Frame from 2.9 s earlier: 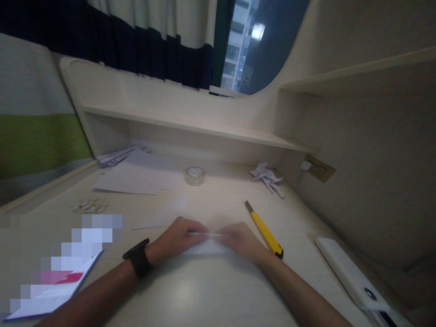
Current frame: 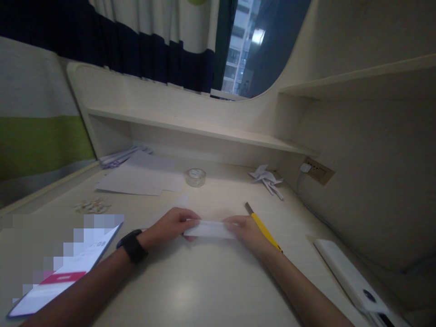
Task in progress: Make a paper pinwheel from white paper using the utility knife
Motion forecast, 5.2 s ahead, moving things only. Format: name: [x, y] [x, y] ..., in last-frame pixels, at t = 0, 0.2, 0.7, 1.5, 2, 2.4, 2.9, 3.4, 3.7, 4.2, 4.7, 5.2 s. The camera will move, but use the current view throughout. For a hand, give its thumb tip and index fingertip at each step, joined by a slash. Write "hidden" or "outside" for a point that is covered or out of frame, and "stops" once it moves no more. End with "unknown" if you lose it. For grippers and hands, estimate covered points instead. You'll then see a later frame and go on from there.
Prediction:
left hand: [201, 222]/[200, 228] [202, 223]/[199, 229] [204, 228]/[206, 232] [206, 230]/[211, 232] [206, 233]/[208, 233] [206, 232]/[206, 238] [205, 229]/[208, 232] [208, 230]/[209, 236] [208, 231]/[209, 232] [207, 233]/[208, 233] [209, 236]/[209, 241] [209, 238]/[210, 243]
right hand: [225, 225]/[221, 226] [224, 225]/[221, 226] [221, 227]/[218, 227] [221, 233]/[219, 230] [220, 235]/[219, 230] [217, 235]/[218, 234] [222, 233]/[218, 231] [224, 234]/[220, 232] [223, 236]/[219, 230] [220, 231]/[216, 232] [218, 238]/[217, 237] [214, 238]/[217, 241]

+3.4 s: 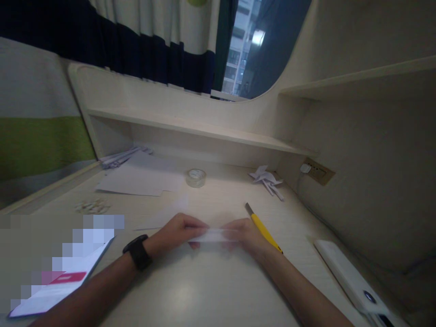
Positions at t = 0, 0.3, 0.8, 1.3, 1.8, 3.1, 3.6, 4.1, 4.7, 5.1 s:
white paper sheet rolled into a stick: [213, 235] [212, 233] [212, 233] [212, 235] [210, 236] [215, 231] [194, 180] [202, 172] stops
yellow utility knife: [264, 230] [264, 230] [264, 230] [264, 230] [264, 230] [264, 230] [264, 230] [256, 222] [215, 170] [206, 169]
left hand: [209, 230]/[209, 236] [209, 231]/[210, 233] [208, 234]/[209, 233] [210, 237]/[210, 242] [209, 239]/[211, 243] [206, 234]/[208, 235] [189, 185]/[186, 188] [200, 178]/[197, 180] stops
right hand: [224, 235]/[220, 232] [224, 236]/[220, 230] [220, 231]/[216, 233] [219, 238]/[218, 237] [215, 238]/[218, 241] [217, 233]/[208, 228] [243, 209]/[243, 205] [259, 230]/[260, 222] [210, 175]/[208, 177] [199, 178]/[203, 178]

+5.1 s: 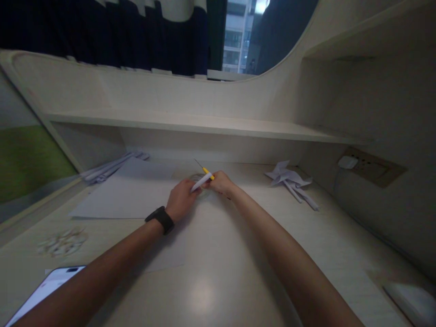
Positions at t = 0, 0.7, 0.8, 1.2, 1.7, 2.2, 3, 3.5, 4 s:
white paper sheet rolled into a stick: [201, 182] [199, 179] [200, 180] [200, 181] [204, 182] [204, 182] [200, 170] stops
yellow utility knife: [209, 174] [211, 180] [212, 181] [213, 179] [216, 180] [214, 180] [217, 179] [216, 179] [224, 191]
left hand: [201, 187]/[199, 191] [201, 185]/[198, 189] [200, 187]/[198, 190] [199, 187]/[197, 189] [200, 188]/[201, 185] [201, 189]/[200, 187] [200, 181]/[198, 185] stops
right hand: [202, 187]/[207, 186] [205, 189]/[207, 188] [205, 189]/[207, 188] [203, 188]/[208, 187] [210, 186]/[209, 185] [208, 187]/[209, 185] [209, 187]/[210, 186] [209, 186]/[210, 186] [223, 196]/[230, 192]

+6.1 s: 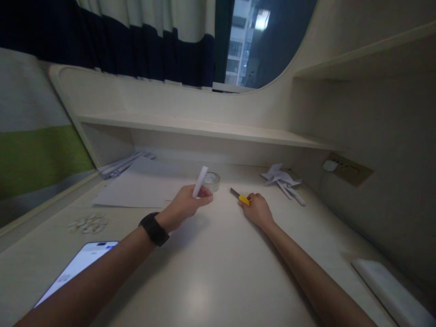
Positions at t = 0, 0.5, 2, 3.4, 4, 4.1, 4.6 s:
white paper sheet rolled into a stick: [200, 182] [205, 210] [233, 254] [229, 259] stops
yellow utility knife: [244, 200] [254, 211] stops
left hand: [215, 197]/[210, 198] [225, 225]/[219, 227] [231, 259]/[227, 255] [233, 257]/[231, 264] [236, 265]/[240, 259] [234, 262]/[241, 256] [231, 261]/[237, 255]
right hand: [241, 201]/[248, 201] [226, 224]/[225, 225] [245, 227]/[243, 223] [237, 232]/[236, 228] [242, 227]/[241, 225] stops

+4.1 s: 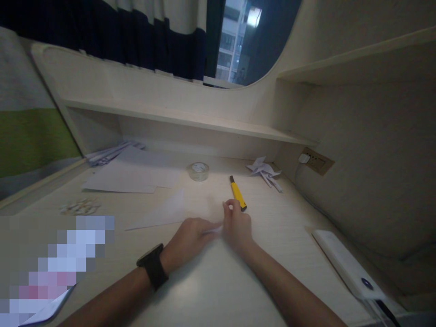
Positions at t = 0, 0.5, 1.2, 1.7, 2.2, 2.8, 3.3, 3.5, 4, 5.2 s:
left hand: [219, 233]/[224, 229] [216, 232]/[221, 229] [217, 229]/[214, 239] [216, 227]/[212, 239] [214, 228]/[215, 229] [214, 225]/[216, 228] [213, 227]/[210, 237] [211, 226]/[208, 235] [210, 224]/[211, 229] [208, 223]/[200, 235]
right hand: [226, 206]/[226, 205] [224, 207]/[225, 207] [222, 209]/[223, 207] [222, 210]/[221, 211] [221, 211]/[221, 210] [220, 211]/[220, 214] [217, 215]/[217, 218] [217, 215]/[216, 217] [215, 219]/[213, 221] [215, 222]/[214, 224]

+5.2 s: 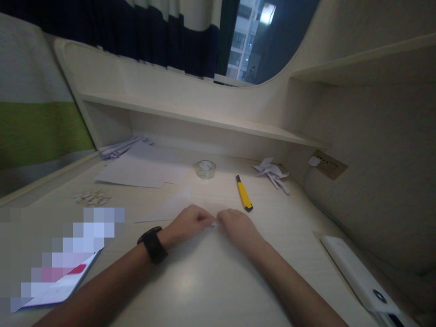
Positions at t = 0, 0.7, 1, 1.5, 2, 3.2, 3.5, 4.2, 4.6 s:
white paper sheet rolled into a stick: [214, 223] [214, 223] [215, 221] [217, 220] [215, 216] [213, 216] [217, 219] [215, 214] [205, 187]
left hand: [215, 221]/[206, 232] [213, 220]/[210, 229] [214, 220]/[211, 228] [215, 219]/[216, 224] [214, 215]/[216, 220] [216, 218]/[217, 216] [213, 219]/[215, 220] [212, 215]/[216, 216] [184, 204]/[184, 197]
right hand: [221, 221]/[220, 222] [219, 222]/[218, 220] [219, 225]/[217, 220] [219, 223]/[219, 214] [219, 219]/[215, 216] [221, 219]/[221, 218] [220, 222]/[218, 218] [218, 218]/[215, 215] [217, 190]/[214, 187]

